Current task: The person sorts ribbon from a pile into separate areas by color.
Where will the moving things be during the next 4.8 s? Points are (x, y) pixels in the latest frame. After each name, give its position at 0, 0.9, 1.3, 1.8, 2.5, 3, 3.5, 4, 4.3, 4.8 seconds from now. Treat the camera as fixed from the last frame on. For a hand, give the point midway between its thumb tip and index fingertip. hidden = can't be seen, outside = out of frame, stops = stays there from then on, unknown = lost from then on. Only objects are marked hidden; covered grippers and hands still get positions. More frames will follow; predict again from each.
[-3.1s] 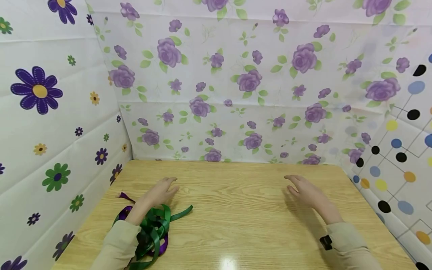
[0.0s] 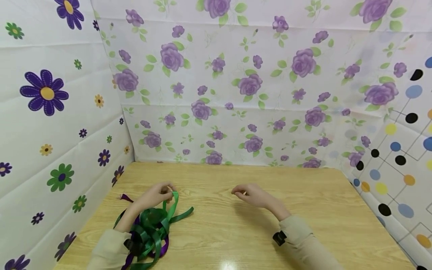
bright green satin ribbon: (171, 210) (185, 202) (190, 196) (202, 192) (222, 185) (229, 179) (234, 178) (233, 178) (236, 182) (237, 184)
left hand: (174, 192) (201, 191) (200, 189) (189, 194) (175, 188) (169, 183) (165, 181) (164, 176) (163, 179) (161, 180)
right hand: (230, 192) (206, 194) (215, 195) (239, 189) (268, 180) (284, 172) (295, 173) (301, 176) (306, 177) (308, 181)

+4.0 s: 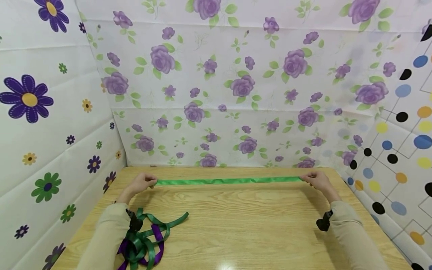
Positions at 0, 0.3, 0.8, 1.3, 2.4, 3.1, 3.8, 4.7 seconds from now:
left hand: (158, 180) (156, 183) (155, 184) (156, 184) (157, 182) (165, 190) (166, 213) (164, 219)
right hand: (296, 176) (301, 177) (303, 181) (305, 185) (297, 177) (280, 176) (266, 182) (243, 194)

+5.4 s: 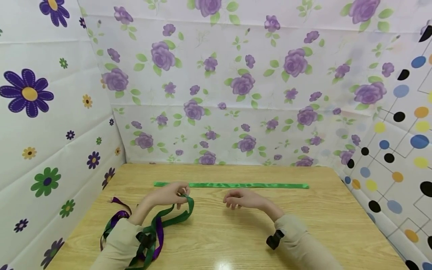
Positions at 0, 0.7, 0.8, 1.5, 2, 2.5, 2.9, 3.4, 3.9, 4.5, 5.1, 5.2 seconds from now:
dark green satin ribbon: (172, 208) (186, 207) (189, 204) (203, 195) (212, 187) (220, 188) (226, 189) (228, 188) stops
left hand: (186, 197) (203, 194) (204, 196) (191, 198) (180, 193) (171, 196) (170, 194) (164, 187) stops
right hand: (222, 199) (214, 197) (219, 196) (246, 180) (263, 177) (276, 177) (284, 183) (288, 189) stops

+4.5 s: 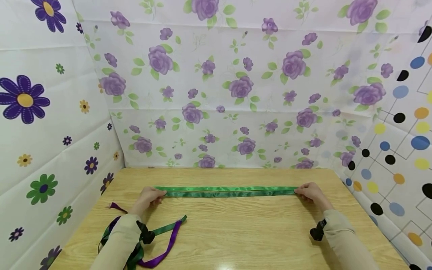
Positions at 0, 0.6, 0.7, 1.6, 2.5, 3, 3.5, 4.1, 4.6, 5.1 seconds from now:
dark green satin ribbon: (138, 246) (138, 246) (138, 246) (138, 246) (138, 246) (138, 246) (138, 242) (154, 241) (168, 230) (184, 214)
left hand: (164, 194) (163, 192) (163, 192) (163, 200) (161, 210) (154, 227) (152, 232) (174, 216) (196, 209) (196, 205)
right hand: (291, 191) (291, 190) (291, 189) (288, 185) (275, 186) (260, 193) (249, 199) (233, 202) (202, 206) (227, 195)

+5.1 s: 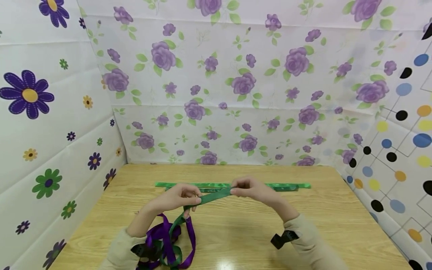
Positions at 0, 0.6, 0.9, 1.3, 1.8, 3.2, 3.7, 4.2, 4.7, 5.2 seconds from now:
dark green satin ribbon: (187, 209) (221, 183) (228, 178) (230, 185) (230, 195) stops
left hand: (198, 200) (178, 189) (170, 188) (164, 194) (164, 195) (160, 192) (155, 191) (156, 193) (160, 192) (167, 196)
right hand: (230, 191) (271, 173) (285, 168) (292, 176) (287, 188) (291, 192) (296, 189) (297, 187) (288, 183) (282, 180)

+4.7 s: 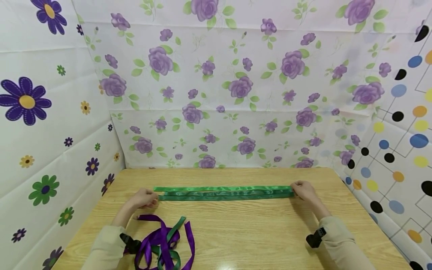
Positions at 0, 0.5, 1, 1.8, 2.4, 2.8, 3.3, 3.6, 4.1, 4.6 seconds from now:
dark green satin ribbon: (168, 251) (168, 251) (168, 251) (168, 251) (168, 249) (168, 250) (170, 249) (183, 238) (188, 208) (191, 196)
left hand: (158, 196) (165, 200) (170, 204) (174, 221) (172, 224) (184, 220) (207, 208) (206, 205) (180, 211) (137, 210)
right hand: (287, 185) (280, 182) (275, 182) (269, 188) (256, 199) (235, 208) (213, 203) (220, 194) (243, 177) (259, 173)

